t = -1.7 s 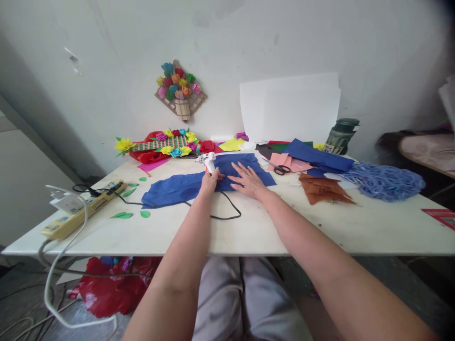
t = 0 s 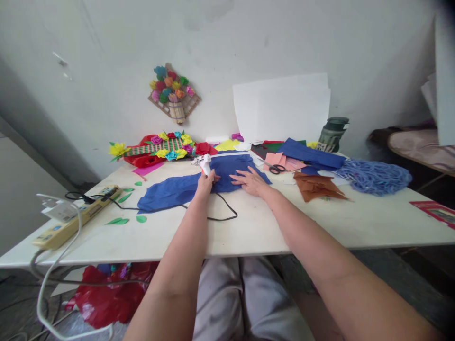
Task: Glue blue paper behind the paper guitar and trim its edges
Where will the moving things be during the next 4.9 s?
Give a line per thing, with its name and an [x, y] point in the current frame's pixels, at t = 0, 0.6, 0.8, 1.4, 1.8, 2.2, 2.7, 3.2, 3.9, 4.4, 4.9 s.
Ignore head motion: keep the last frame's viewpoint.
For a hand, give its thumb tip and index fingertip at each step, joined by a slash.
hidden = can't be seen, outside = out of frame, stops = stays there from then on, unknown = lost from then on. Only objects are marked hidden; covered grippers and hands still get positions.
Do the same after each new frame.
right hand: [245, 184]/[229, 176] [248, 183]/[231, 173] [246, 184]/[230, 177] [247, 184]/[229, 174] [247, 184]/[230, 176] [246, 183]/[229, 171] [245, 185]/[227, 178] [243, 185]/[226, 178] [237, 184]/[219, 175] [240, 184]/[221, 173] [242, 185]/[224, 176]

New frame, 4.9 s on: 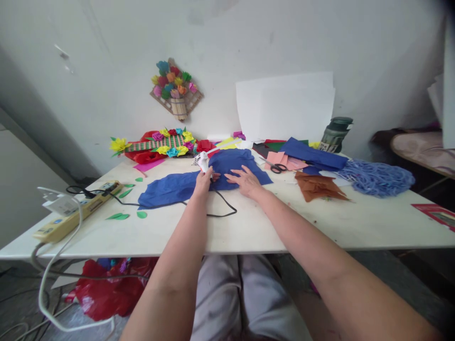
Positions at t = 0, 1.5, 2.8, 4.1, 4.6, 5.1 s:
white hot glue gun: [203, 160] [216, 159] [250, 154] [255, 153] [255, 156] [246, 159]
large blue paper sheet on paper guitar: [202, 180] [202, 180] [206, 177] [205, 135] [221, 163] [222, 175]
left hand: [213, 166]/[214, 171] [223, 169]/[222, 175] [211, 167]/[208, 165] [202, 141]/[195, 143] [215, 160]/[210, 158] unknown
right hand: [243, 183]/[224, 174] [238, 179]/[254, 160] [239, 163]/[239, 161] [239, 163]/[246, 162] [239, 161]/[243, 158] [237, 173]/[239, 165]

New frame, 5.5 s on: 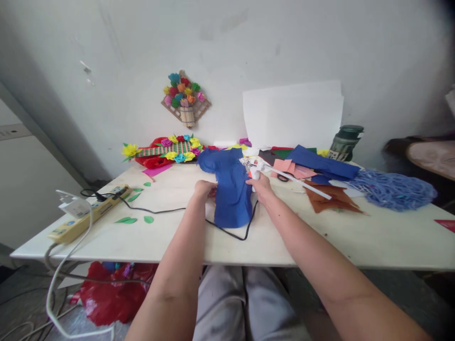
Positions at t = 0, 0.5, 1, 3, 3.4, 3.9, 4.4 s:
white hot glue gun: [255, 166] [255, 166] [256, 165] [259, 164] [259, 165] [275, 158] [247, 167]
large blue paper sheet on paper guitar: [231, 185] [232, 185] [235, 187] [240, 186] [238, 186] [227, 167] [231, 173]
left hand: [220, 185]/[216, 186] [220, 176]/[216, 179] [221, 173]/[218, 174] [222, 171]/[220, 172] [223, 172]/[219, 170] [210, 167]/[205, 167] [217, 176]/[215, 178]
right hand: [247, 180]/[247, 173] [248, 180]/[248, 173] [249, 180]/[250, 174] [256, 179]/[255, 172] [255, 178]/[255, 173] [271, 170]/[273, 167] [248, 175]/[252, 172]

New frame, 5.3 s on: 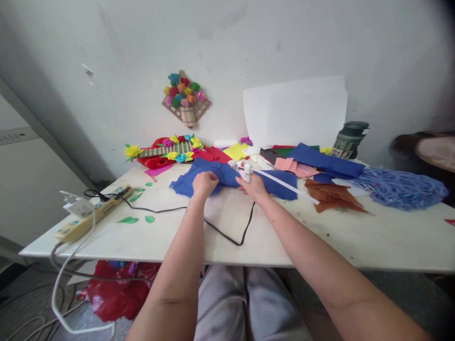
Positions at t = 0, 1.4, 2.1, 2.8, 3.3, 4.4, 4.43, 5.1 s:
white hot glue gun: [244, 170] [239, 169] [235, 171] [237, 170] [236, 170] [240, 169] [241, 169] [244, 171]
right hand: [236, 178]/[239, 175] [230, 176]/[231, 174] [227, 177]/[228, 176] [228, 176]/[230, 176] [228, 176]/[229, 176] [229, 174]/[231, 174] [230, 174]/[231, 174] [235, 181]/[237, 179]

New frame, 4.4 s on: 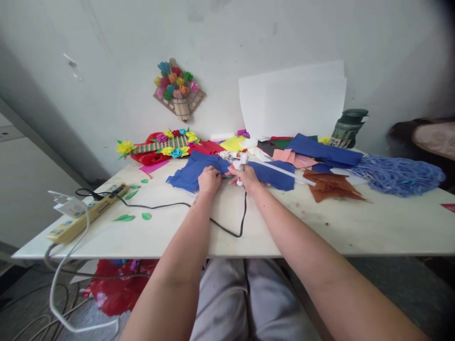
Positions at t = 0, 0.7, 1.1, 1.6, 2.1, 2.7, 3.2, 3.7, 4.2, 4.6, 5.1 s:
left hand: [219, 174]/[221, 174] [215, 179]/[217, 173] [219, 178]/[217, 173] [223, 176]/[220, 173] [217, 175]/[218, 173] [216, 174]/[215, 169] stops
right hand: [227, 167]/[228, 168] [232, 175]/[234, 173] [229, 176]/[229, 172] [230, 174]/[230, 171] [230, 171]/[228, 169] [227, 169]/[226, 169] [225, 167]/[225, 167] [225, 167]/[225, 166] [224, 168]/[224, 168] [230, 169]/[230, 170] [238, 177]/[241, 180]

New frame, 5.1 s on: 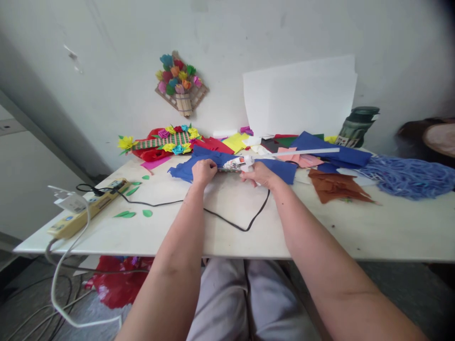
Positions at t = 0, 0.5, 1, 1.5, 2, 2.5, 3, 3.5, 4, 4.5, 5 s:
white hot glue gun: [242, 164] [234, 167] [232, 165] [233, 165] [233, 166] [233, 165] [232, 166] [240, 161] [243, 158] [238, 160] [240, 161]
left hand: [214, 168]/[216, 166] [214, 167]/[214, 165] [213, 164]/[213, 162] [213, 164]/[215, 163] [213, 165]/[214, 164] [213, 166]/[214, 165] [212, 166]/[213, 165] [213, 168]/[214, 167] [216, 176]/[219, 177] [215, 172]/[215, 166] [224, 178]/[222, 169]
right hand: [241, 176]/[244, 178] [236, 178]/[236, 178] [231, 178]/[228, 173] [230, 177]/[231, 177] [230, 176]/[230, 179] [228, 175]/[230, 178] [227, 177]/[229, 178] [237, 174]/[238, 179] [233, 165]/[234, 166] stops

